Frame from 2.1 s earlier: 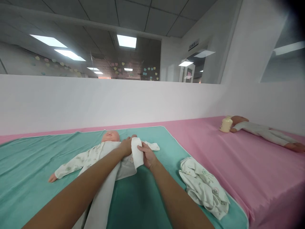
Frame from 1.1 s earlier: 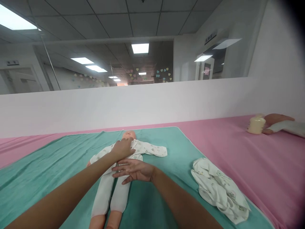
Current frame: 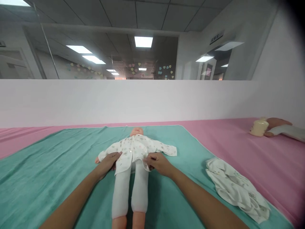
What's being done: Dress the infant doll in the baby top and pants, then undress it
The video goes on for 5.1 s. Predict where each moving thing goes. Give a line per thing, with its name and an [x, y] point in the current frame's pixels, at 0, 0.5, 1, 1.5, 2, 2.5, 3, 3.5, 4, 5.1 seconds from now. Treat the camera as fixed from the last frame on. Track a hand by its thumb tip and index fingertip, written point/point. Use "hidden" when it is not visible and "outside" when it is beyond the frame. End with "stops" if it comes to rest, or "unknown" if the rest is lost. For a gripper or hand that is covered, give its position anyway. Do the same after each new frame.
white printed baby top: [133, 149] [132, 153] [135, 153] [135, 153] [134, 153] [134, 153] [135, 153] [140, 151] [140, 151] [140, 154]
white printed baby pants: [236, 188] [236, 188] [236, 188] [236, 188] [236, 188] [236, 188] [236, 188] [236, 188] [236, 188] [232, 183]
left hand: [122, 152]/[119, 161] [109, 148]/[111, 153] [100, 153]/[99, 156] [103, 154]/[102, 153] [89, 153]/[90, 151] [94, 159]/[97, 152] [100, 159]/[95, 161] [96, 155]/[101, 149] [105, 157]/[109, 149] [121, 177]/[125, 171]
right hand: [147, 157]/[151, 165] [156, 154]/[155, 156] [176, 147]/[177, 145] [171, 147]/[173, 146] [163, 151]/[164, 148] [168, 146]/[170, 143] [159, 148]/[161, 146] [165, 144]/[165, 142] [167, 145]/[164, 142] [243, 205]/[241, 204]

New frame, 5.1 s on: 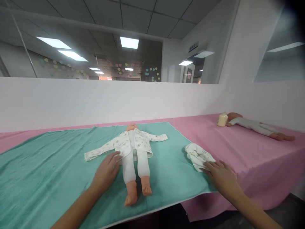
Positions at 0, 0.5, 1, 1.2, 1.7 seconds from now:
white printed baby pants: [201, 158] [173, 228] outside outside outside
right hand: [205, 167]/[204, 168] outside outside outside/[173, 215] [161, 192]/[171, 195]

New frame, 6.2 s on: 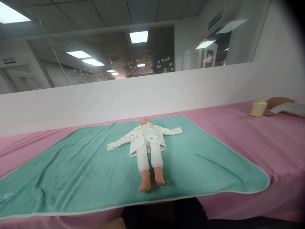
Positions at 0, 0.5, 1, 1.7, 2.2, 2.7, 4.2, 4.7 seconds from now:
white printed baby pants: hidden [150, 201] [156, 194] [155, 185] [154, 181] [147, 173] [151, 162] [149, 160]

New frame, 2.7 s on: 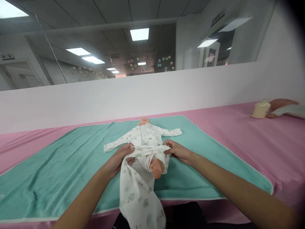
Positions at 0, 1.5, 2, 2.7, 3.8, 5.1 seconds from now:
white printed baby pants: [143, 178] [148, 166] [146, 164] [146, 168] [145, 166] [147, 169]
left hand: [136, 148]/[134, 154] [143, 150]/[141, 154] [144, 156]/[144, 152] [138, 146]/[137, 150] [136, 146]/[143, 143] [145, 159]/[147, 158]
right hand: [165, 153]/[166, 147] [152, 141]/[152, 138] [146, 137]/[146, 139] [140, 162]/[138, 159] [145, 147]/[138, 144] [145, 149]/[138, 153]

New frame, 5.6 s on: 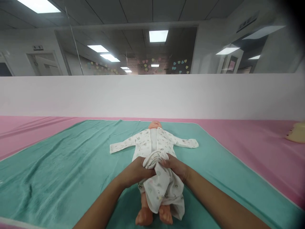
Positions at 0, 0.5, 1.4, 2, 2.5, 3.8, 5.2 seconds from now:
white printed baby pants: [161, 183] [160, 186] [162, 184] [162, 184] [162, 184] [151, 204] [153, 189]
left hand: [157, 172]/[158, 171] [151, 158]/[149, 157] [152, 158]/[153, 153] [151, 160]/[152, 153] [156, 172]/[149, 153] unknown

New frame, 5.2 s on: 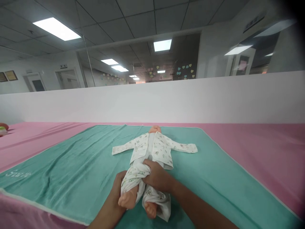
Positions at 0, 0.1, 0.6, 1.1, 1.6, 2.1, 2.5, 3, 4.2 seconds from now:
white printed baby top: [152, 147] [152, 147] [152, 147] [151, 145] [152, 143] [147, 148] [150, 148] stops
left hand: [134, 181]/[133, 172] [135, 188]/[132, 173] [125, 185]/[129, 172] [137, 155]/[137, 150] [142, 140]/[142, 142] unknown
right hand: [143, 177]/[143, 174] [144, 173]/[144, 171] [147, 175]/[143, 170] [153, 154]/[152, 153] [148, 149]/[152, 144] [156, 138]/[159, 143] [172, 138]/[171, 141] [181, 143]/[182, 142] [146, 169]/[154, 171]

